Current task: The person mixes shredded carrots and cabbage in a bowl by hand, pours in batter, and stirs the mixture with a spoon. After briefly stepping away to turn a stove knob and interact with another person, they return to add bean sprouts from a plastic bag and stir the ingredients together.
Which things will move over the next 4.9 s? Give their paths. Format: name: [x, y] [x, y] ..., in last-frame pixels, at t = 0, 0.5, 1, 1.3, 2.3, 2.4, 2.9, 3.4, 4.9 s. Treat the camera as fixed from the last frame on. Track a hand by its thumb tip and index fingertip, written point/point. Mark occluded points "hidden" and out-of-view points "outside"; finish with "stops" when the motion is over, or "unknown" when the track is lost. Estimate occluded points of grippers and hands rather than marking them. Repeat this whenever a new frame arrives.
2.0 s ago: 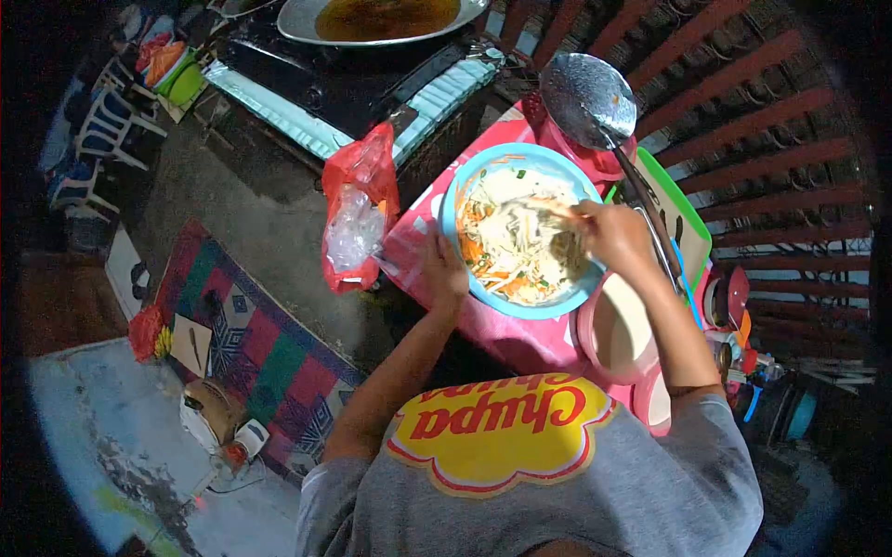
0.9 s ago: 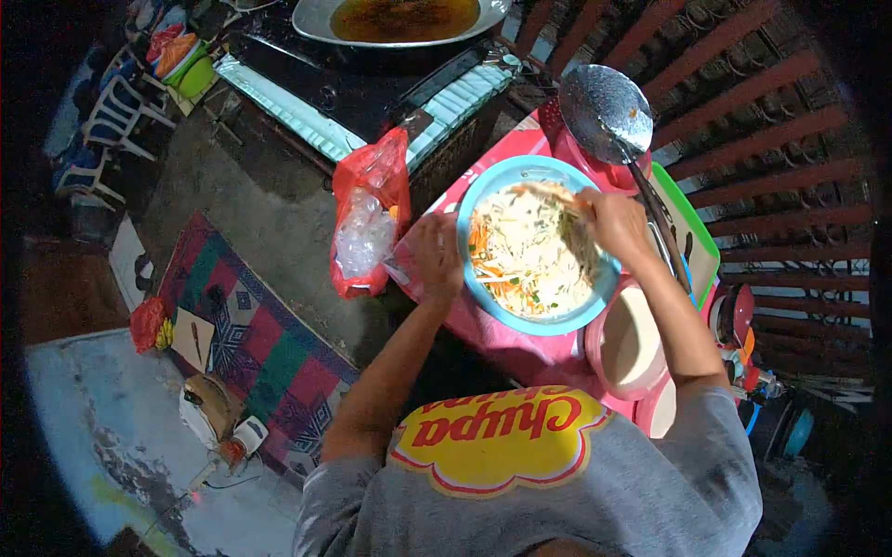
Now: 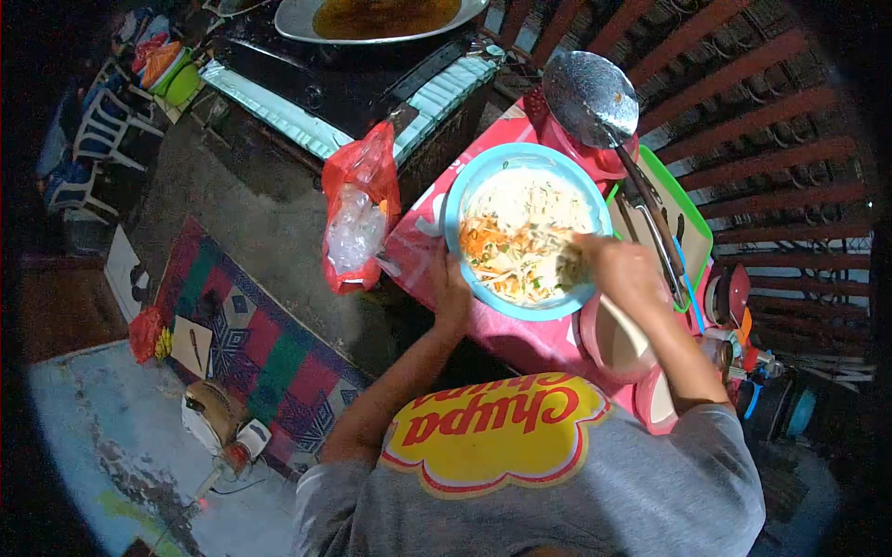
orange mixing spoon: [560, 235] [570, 207] [592, 206] [544, 214] [559, 272] [573, 272] [594, 207] [552, 261] [548, 260]
left hand: [449, 253]/[448, 237] [467, 281]/[456, 256] [447, 250]/[444, 225] [453, 218]/[462, 196] [451, 198]/[461, 180] [443, 210]/[449, 193] [444, 236]/[442, 220] [448, 203]/[463, 193] [478, 208]/[466, 175]
right hand: [588, 255]/[583, 240] [582, 223]/[588, 221] [612, 220]/[610, 214] [558, 224]/[556, 219] [597, 296]/[580, 277] [618, 299]/[604, 277] [621, 224]/[620, 216] [582, 279]/[578, 270] [573, 279]/[569, 263]

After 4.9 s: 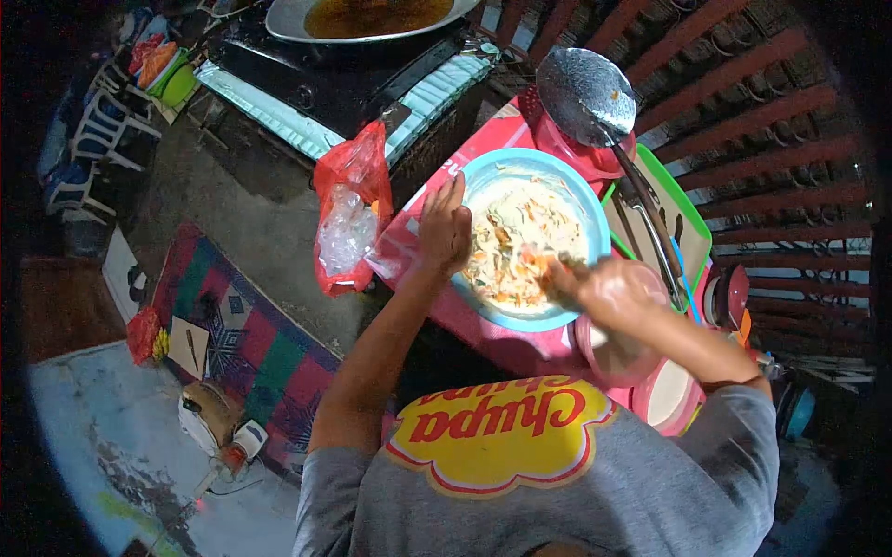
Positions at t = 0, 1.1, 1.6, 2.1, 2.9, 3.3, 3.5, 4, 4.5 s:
orange mixing spoon: [539, 262] [549, 205] [581, 205] [541, 235] [513, 197] [565, 282] [541, 260] [552, 247] [586, 239]
left hand: [467, 208]/[457, 175] [434, 232]/[436, 216] [440, 245]/[441, 228] [447, 180]/[466, 182] [440, 193]/[455, 194] [444, 186]/[459, 187] [443, 187]/[460, 186] [445, 261]/[446, 243] [449, 271]/[442, 248]
right hand: [566, 282]/[561, 265] [550, 209]/[548, 203] [606, 222]/[607, 219] [562, 256]/[554, 243] [528, 210]/[522, 198] [603, 306]/[590, 288] [563, 272]/[560, 263] [573, 259]/[576, 252] [593, 259]/[593, 252]

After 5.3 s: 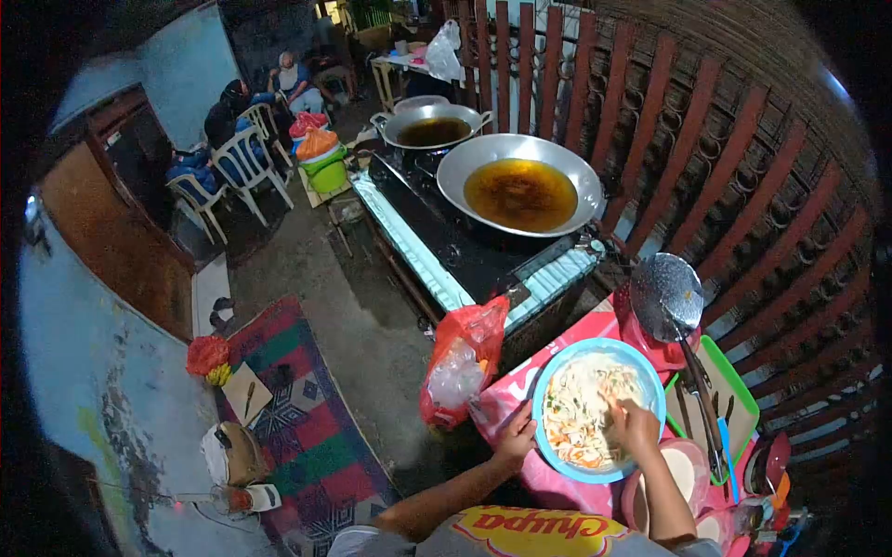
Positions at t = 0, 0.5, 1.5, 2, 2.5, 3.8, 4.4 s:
orange mixing spoon: [610, 402] [607, 430] [425, 384] hidden hidden hidden hidden
black stove knob: hidden hidden [317, 172] [351, 173] [348, 174] [352, 175] [343, 179]
left hand: [536, 420]/[532, 399] [525, 416]/[524, 404] [278, 360]/[279, 358] [268, 386]/[276, 387] [274, 344]/[279, 348] [271, 347]/[275, 350] [237, 252]/[247, 255]
right hand: [617, 411]/[620, 406] [622, 442]/[626, 439] [316, 294]/[329, 293] [373, 187]/[383, 188] [373, 185]/[383, 184] [375, 180]/[386, 186] [367, 187]/[382, 191]

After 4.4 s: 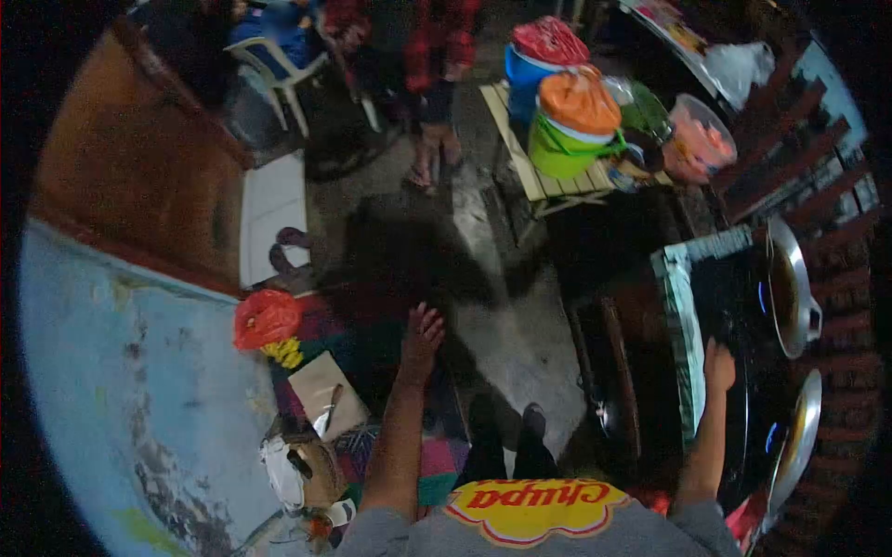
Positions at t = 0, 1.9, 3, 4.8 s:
left hand: [412, 313]/[424, 304] outside/[639, 526] unknown
right hand: [710, 338]/[716, 349] [609, 469]/[614, 465] [660, 487]/[636, 473] [606, 492]/[614, 439]

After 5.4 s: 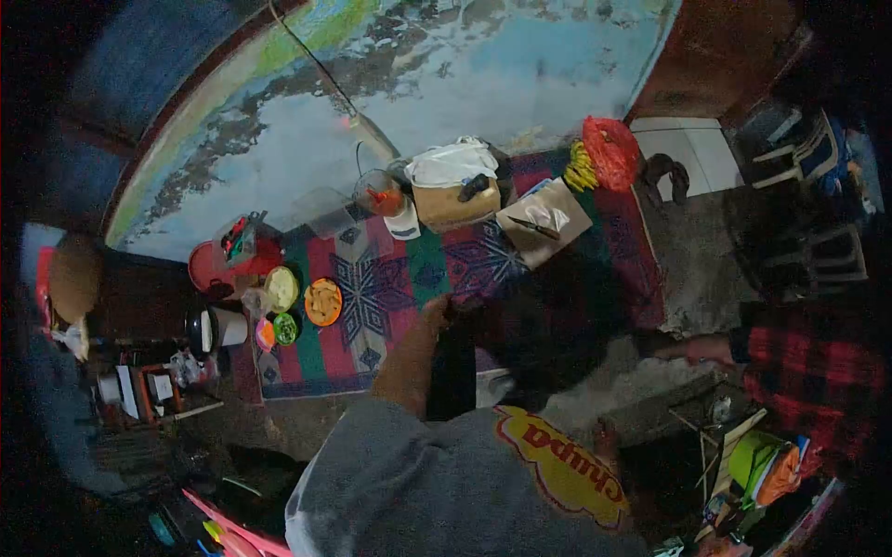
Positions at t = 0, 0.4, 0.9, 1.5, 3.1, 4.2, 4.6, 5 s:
left hand: [439, 285]/[446, 286] [418, 169]/[429, 178] [466, 277]/[468, 275] [479, 438]/[487, 427] [488, 362]/[485, 367] [560, 367]/[555, 368] [592, 381]/[591, 378] [552, 458]/[551, 458]
right hand: [604, 420]/[596, 415] [550, 380]/[544, 371] [501, 450]/[505, 446] [373, 501]/[375, 502] outside outside outside [345, 498]/[346, 494]

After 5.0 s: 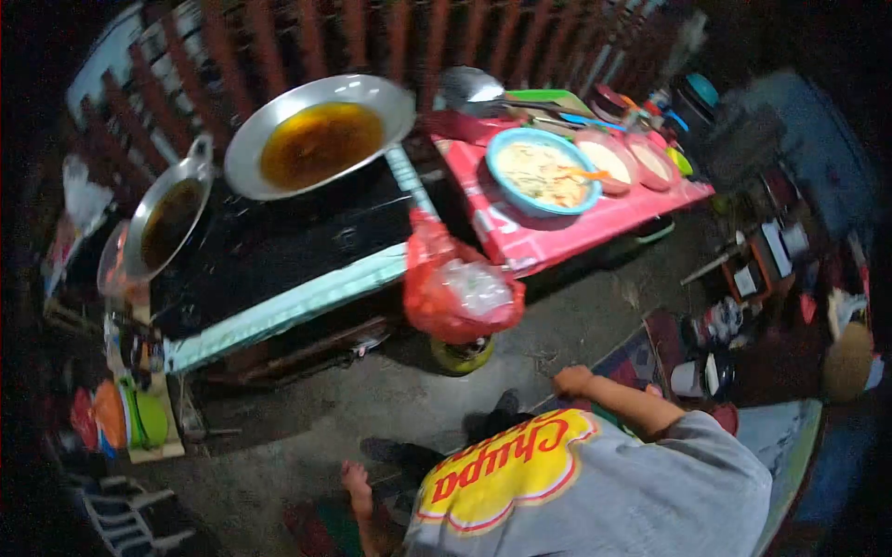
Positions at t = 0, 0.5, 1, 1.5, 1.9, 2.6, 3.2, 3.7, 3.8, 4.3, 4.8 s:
orange mixing spoon: [583, 174] [583, 174] [573, 156] [553, 162] [523, 152] [541, 168] [541, 162] [527, 140] [514, 159] [553, 136] [564, 168]
left hand: [348, 459]/[350, 461] [520, 251]/[517, 254] [533, 210]/[523, 209] [540, 215]/[526, 218] [507, 191]/[506, 187] [547, 168]/[509, 174] [542, 192]/[518, 195] [539, 209]/[524, 210] [520, 204]/[509, 205] [522, 198]/[508, 199] [507, 191]/[496, 188]
right hand: [557, 388]/[556, 384] [614, 187]/[611, 183] [594, 151]/[592, 148] [569, 157]/[568, 154] [538, 143]/[539, 142] [559, 154]/[551, 155] [554, 156]/[549, 156] [545, 133]/[539, 132] [534, 148]/[526, 147] [573, 126]/[568, 126] [583, 153]/[574, 154]

